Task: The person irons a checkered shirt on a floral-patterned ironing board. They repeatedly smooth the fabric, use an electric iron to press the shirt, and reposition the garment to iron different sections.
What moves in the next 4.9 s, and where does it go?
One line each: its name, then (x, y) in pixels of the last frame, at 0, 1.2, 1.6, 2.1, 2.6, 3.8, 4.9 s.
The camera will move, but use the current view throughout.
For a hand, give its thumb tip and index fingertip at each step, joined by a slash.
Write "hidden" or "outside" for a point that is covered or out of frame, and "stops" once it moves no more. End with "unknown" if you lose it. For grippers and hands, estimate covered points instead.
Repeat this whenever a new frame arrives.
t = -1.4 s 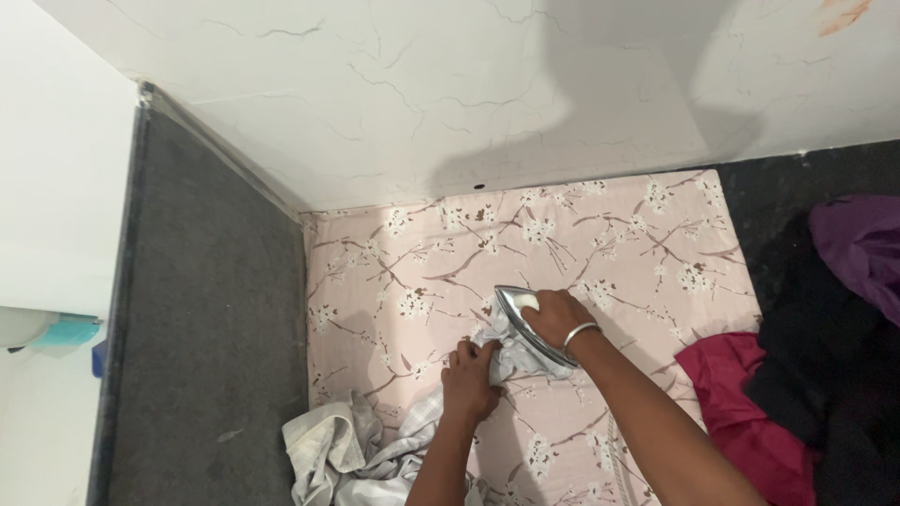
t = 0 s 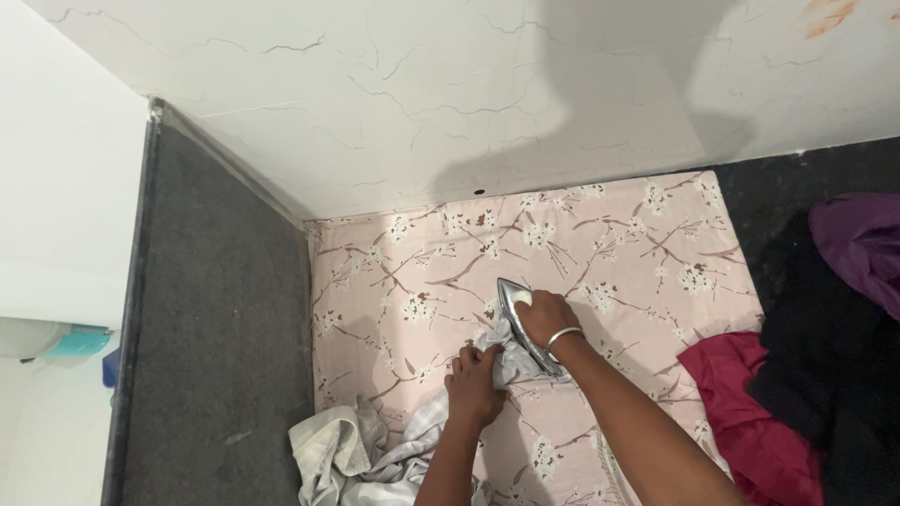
white and steel electric iron: (529, 326) (523, 317) (523, 318) (532, 319) (586, 277) (632, 297) (632, 297)
grey and white checkered shirt: (416, 436) (417, 436) (417, 438) (415, 433) (417, 429) (414, 435) (437, 416)
left hand: (507, 396)/(501, 349) (506, 398)/(500, 351) (505, 398)/(500, 351) (502, 396)/(500, 349) (503, 394)/(498, 347) (486, 414)/(481, 369) (424, 422)/(406, 401)
right hand: (520, 302)/(535, 308) (515, 298)/(530, 303) (514, 300)/(530, 305) (526, 303)/(538, 304) (598, 279)/(592, 275) (631, 346)/(644, 339) (569, 270)/(560, 265)

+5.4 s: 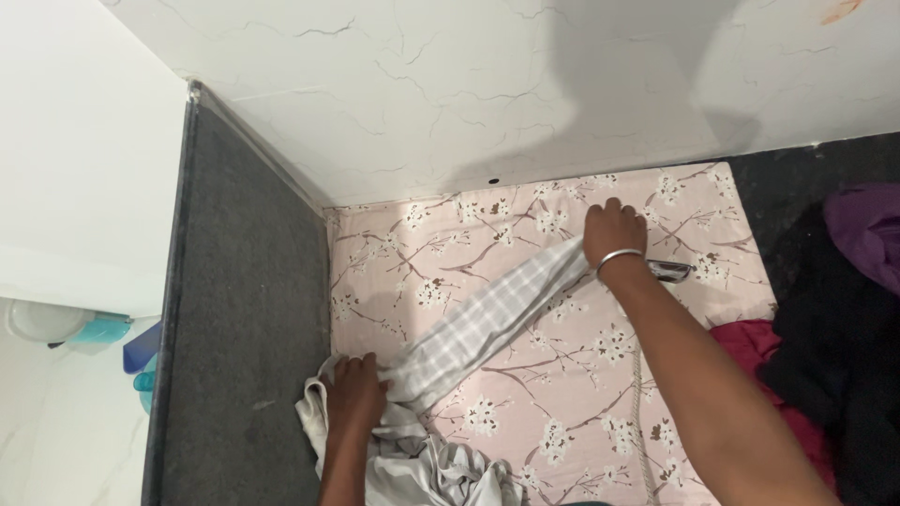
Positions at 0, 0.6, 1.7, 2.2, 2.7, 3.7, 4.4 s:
grey and white checkered shirt: (426, 379) (425, 368) (435, 345) (434, 344) (441, 336) (453, 335) (439, 338)
left hand: (387, 382)/(372, 359) (368, 360)/(360, 353) (373, 337)/(367, 334) (370, 332)/(366, 330) (410, 333)/(393, 319) (457, 340)/(408, 308) (452, 345)/(405, 314)
right hand: (597, 228)/(600, 222) (619, 224)/(621, 220) (599, 217)/(606, 214) (598, 204)/(602, 206) (557, 230)/(562, 222) (577, 246)/(601, 256) (528, 286)/(555, 255)

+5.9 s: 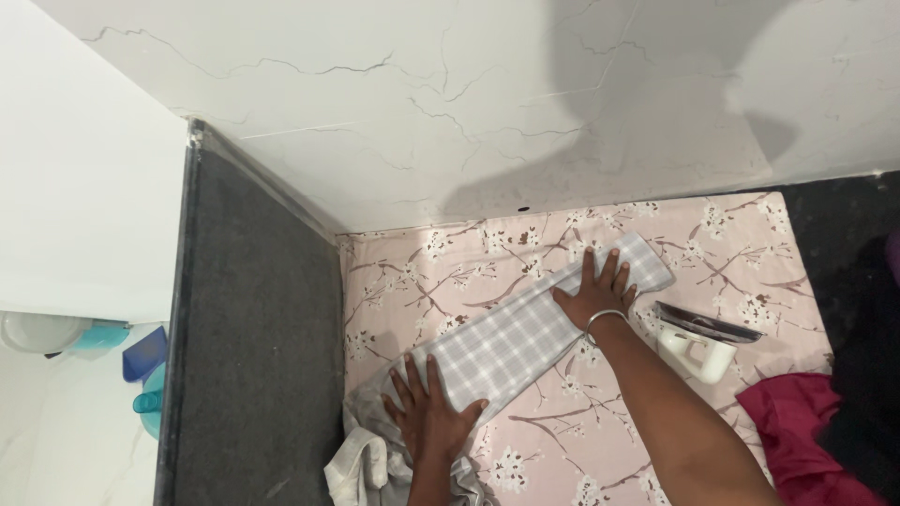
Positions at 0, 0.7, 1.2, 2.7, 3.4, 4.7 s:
white and steel electric iron: (700, 343) (700, 343) (700, 343) (418, 430) (382, 416) (383, 418)
left hand: (485, 404)/(425, 357) (456, 435)/(404, 415) (454, 450)/(402, 427) unknown
right hand: (552, 291)/(590, 249) (580, 417)/(586, 385) (669, 371)/(715, 356) (424, 432)/(424, 402) (392, 409)/(394, 385) (394, 408)/(397, 389)

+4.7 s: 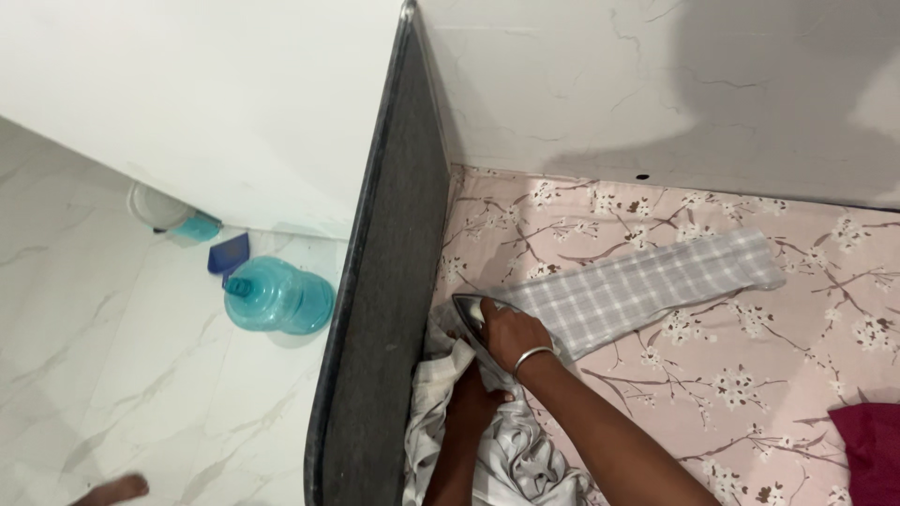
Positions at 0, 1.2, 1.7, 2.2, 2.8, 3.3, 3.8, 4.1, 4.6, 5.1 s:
white and steel electric iron: (482, 326) (491, 318) (506, 320) (509, 318) (516, 315) (525, 320) (530, 315) (543, 317) (553, 311) (565, 313)
right hand: (487, 325)/(491, 311) (491, 312)/(509, 308) (502, 316)/(521, 312) (506, 314)/(527, 314) (511, 308)/(532, 308) (521, 310)/(543, 310) (525, 303)/(548, 304) (539, 306)/(561, 308) (552, 299)/(573, 302) (561, 299)/(582, 304)

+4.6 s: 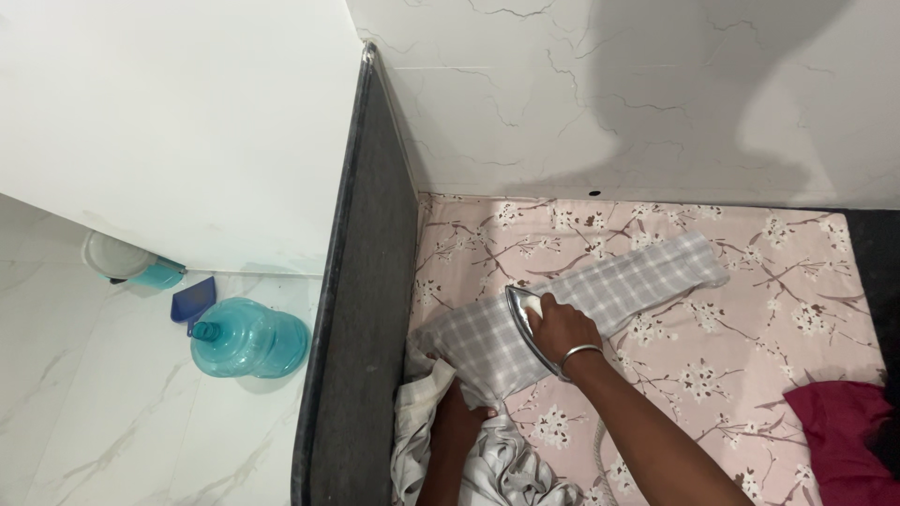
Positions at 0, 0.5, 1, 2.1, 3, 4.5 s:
white and steel electric iron: (530, 322) (539, 322) (559, 329) (571, 310) (600, 310) (652, 287)
left hand: (497, 413)/(447, 366) (499, 412)/(443, 358) (530, 378)/(502, 312) (531, 394)/(506, 317) stops
right hand: (528, 312)/(548, 312) (536, 311)/(556, 313) (555, 316)/(575, 318) (569, 295)/(587, 298) (597, 291)/(615, 298) (658, 264)/(675, 275)

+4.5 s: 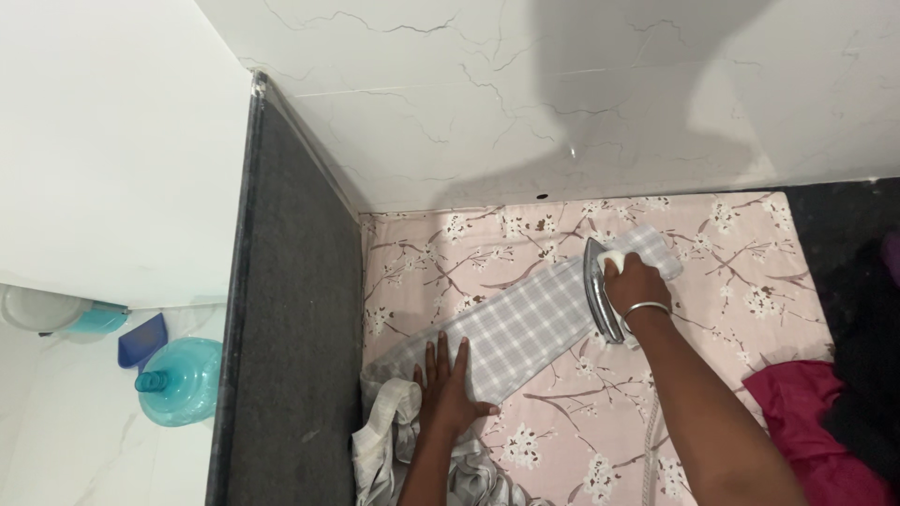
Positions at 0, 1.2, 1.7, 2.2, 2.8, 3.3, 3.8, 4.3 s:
white and steel electric iron: (605, 287) (619, 288) (627, 295) (618, 297) (561, 332) (499, 362) (510, 324) (561, 284)
left hand: (497, 416)/(461, 338) (495, 413)/(459, 336) (495, 413)/(461, 335) (494, 415)/(460, 337) (481, 427)/(426, 358) (478, 427)/(410, 367) stops
right hand: (607, 263)/(626, 271) (625, 265)/(644, 275) (628, 277)/(649, 284) (609, 288)/(618, 280) (553, 349)/(549, 328) (483, 379)/(488, 365) (504, 333)/(498, 319) (564, 296)/(546, 283)

